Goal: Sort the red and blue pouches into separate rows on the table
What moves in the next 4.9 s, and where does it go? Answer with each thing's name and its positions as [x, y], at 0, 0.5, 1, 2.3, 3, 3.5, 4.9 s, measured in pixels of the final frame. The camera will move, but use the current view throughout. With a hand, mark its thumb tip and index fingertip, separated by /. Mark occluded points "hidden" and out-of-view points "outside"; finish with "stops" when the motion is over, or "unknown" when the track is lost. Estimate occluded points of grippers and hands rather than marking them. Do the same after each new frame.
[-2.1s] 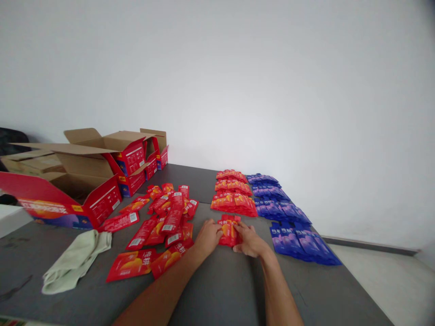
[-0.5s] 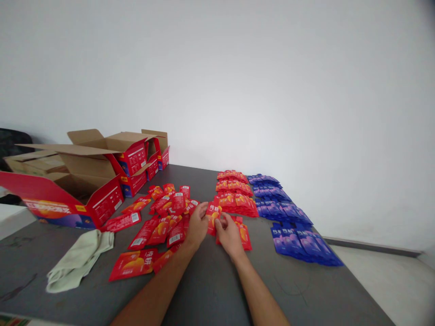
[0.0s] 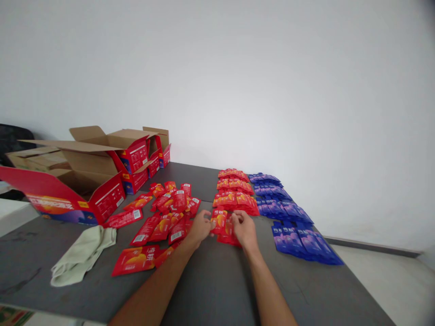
small bunch of red pouches: [230, 235] [234, 227] [245, 235] [263, 240] [259, 234] stops
red pouch: [219, 223] [222, 228] [232, 233] [242, 235] [237, 229] stops
red pouch: hidden hidden hidden hidden [190, 210] [195, 210] [203, 223]
left hand: [217, 222]/[213, 216] [215, 230]/[219, 228] [232, 247]/[236, 236] [236, 243]/[236, 228] [194, 214]/[198, 209] [201, 219]/[206, 216] [208, 214]/[204, 213]
right hand: [233, 215]/[233, 214] [228, 245]/[230, 225] [239, 249]/[239, 228] [243, 242]/[238, 222] [209, 227]/[204, 218] [212, 226]/[207, 216] [209, 222]/[206, 224]

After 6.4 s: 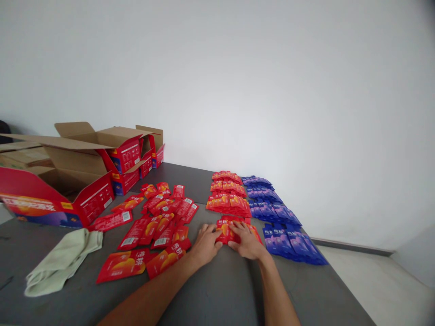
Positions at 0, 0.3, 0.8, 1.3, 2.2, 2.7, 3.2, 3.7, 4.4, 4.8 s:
red pouch: hidden hidden [182, 237] [186, 237] [210, 221] [213, 226] [217, 227] [217, 230] [217, 231] [213, 230]
left hand: [221, 243]/[225, 234] [223, 244]/[225, 233] [198, 233]/[202, 226] [189, 231]/[195, 231] [200, 214]/[198, 216] [204, 231]/[203, 226] [210, 230]/[207, 223] [214, 234]/[214, 234] [218, 244]/[220, 232] [208, 227]/[211, 219]
right hand: [231, 245]/[230, 226] [233, 245]/[231, 225] [212, 233]/[207, 225] [203, 235]/[198, 232] [221, 219]/[221, 220] [228, 216]/[224, 225] [230, 224]/[233, 215] [224, 241]/[227, 224] [224, 242]/[227, 224] [217, 228]/[217, 219]

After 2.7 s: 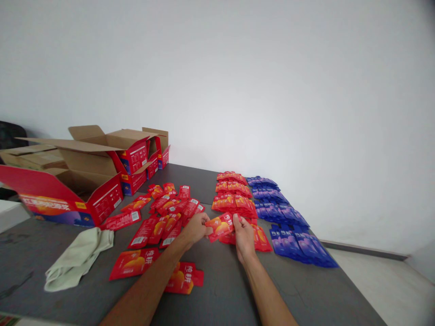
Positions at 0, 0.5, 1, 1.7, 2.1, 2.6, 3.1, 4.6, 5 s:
red pouch: hidden hidden hidden hidden [191, 209] [190, 211] [197, 213] [204, 219] [198, 224]
red pouch: hidden hidden hidden hidden [198, 213] [197, 213] hidden [206, 235] [206, 235]
left hand: [211, 231]/[211, 227] [217, 230]/[214, 223] [221, 234]/[221, 235] [226, 244]/[227, 232] [215, 227]/[217, 219] [198, 221]/[197, 212] [187, 213]/[192, 208] [197, 205]/[198, 207] [197, 205]/[197, 210]
right hand: [236, 217]/[232, 225] [237, 224]/[240, 216] [231, 242]/[233, 225] [231, 243]/[233, 225] [224, 229]/[224, 220] [208, 224]/[202, 218] [213, 223]/[209, 213] [216, 217]/[214, 225] [202, 226]/[205, 234]

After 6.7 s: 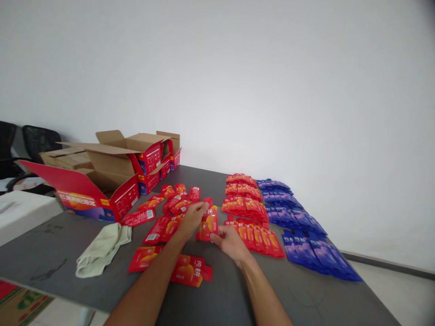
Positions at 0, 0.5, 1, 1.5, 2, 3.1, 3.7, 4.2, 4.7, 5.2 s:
red pouch: [208, 224] [234, 236] [273, 240] [277, 243] stops
red pouch: [216, 236] [216, 236] [216, 236] [216, 236] [216, 236] [218, 223] [231, 244] [236, 246] [230, 238] [234, 223]
left hand: [210, 206]/[208, 213] [231, 215]/[228, 222] [265, 245]/[263, 226] [273, 255]/[276, 242] [274, 255]/[274, 240] [210, 224]/[212, 213] [233, 219]/[231, 227] [235, 223]/[231, 231] [228, 217]/[227, 224] [233, 224]/[231, 231]
right hand: [210, 234]/[211, 239] [235, 232]/[236, 229] [274, 236]/[273, 232] [279, 245]/[273, 239] [280, 249]/[274, 238] [226, 229]/[220, 228] [239, 225]/[235, 230] [245, 223]/[242, 231] [239, 226]/[237, 234] [242, 226]/[241, 229]

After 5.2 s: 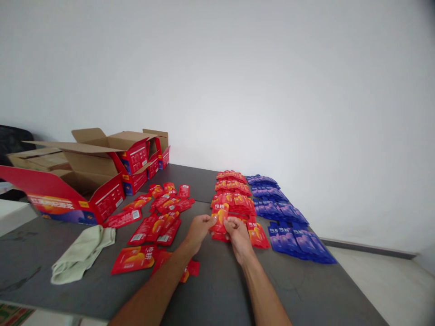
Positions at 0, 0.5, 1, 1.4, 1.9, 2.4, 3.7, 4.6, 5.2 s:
red pouch: [220, 218] [224, 223] [249, 231] [254, 233] [253, 233] [253, 232] [247, 231] stops
red pouch: hidden hidden hidden hidden hidden hidden [161, 228] [200, 222] [220, 228]
left hand: [219, 219]/[217, 226] [224, 228]/[218, 210] unknown
right hand: [227, 220]/[227, 223] [239, 222]/[236, 220] [264, 247]/[257, 228] [257, 246]/[258, 229] [256, 245]/[258, 228] [256, 245]/[255, 229] [195, 231]/[193, 222] [208, 213]/[207, 214] [227, 216]/[228, 225]

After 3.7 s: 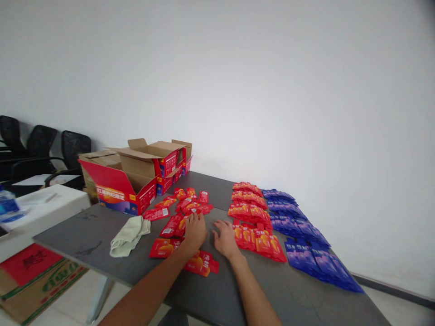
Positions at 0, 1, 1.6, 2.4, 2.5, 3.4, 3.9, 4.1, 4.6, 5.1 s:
red pouch: [188, 225] [222, 225] [240, 232] [241, 222] [239, 222] [258, 233] [258, 237] stops
left hand: [201, 224]/[202, 216] [219, 215]/[222, 214] [239, 219]/[239, 221] [241, 223]/[237, 217] [239, 220]/[239, 221] [253, 235]/[255, 228] [255, 242]/[256, 236] [255, 242]/[257, 236] [245, 244]/[251, 240] [217, 265]/[216, 254]
right hand: [216, 232]/[214, 224] [229, 218]/[227, 219] [247, 222]/[247, 232] [242, 228]/[242, 230] [239, 232]/[239, 224] [259, 244]/[260, 231] [260, 251]/[259, 237] [261, 252]/[259, 236] [257, 250]/[255, 233] [243, 256]/[240, 238]

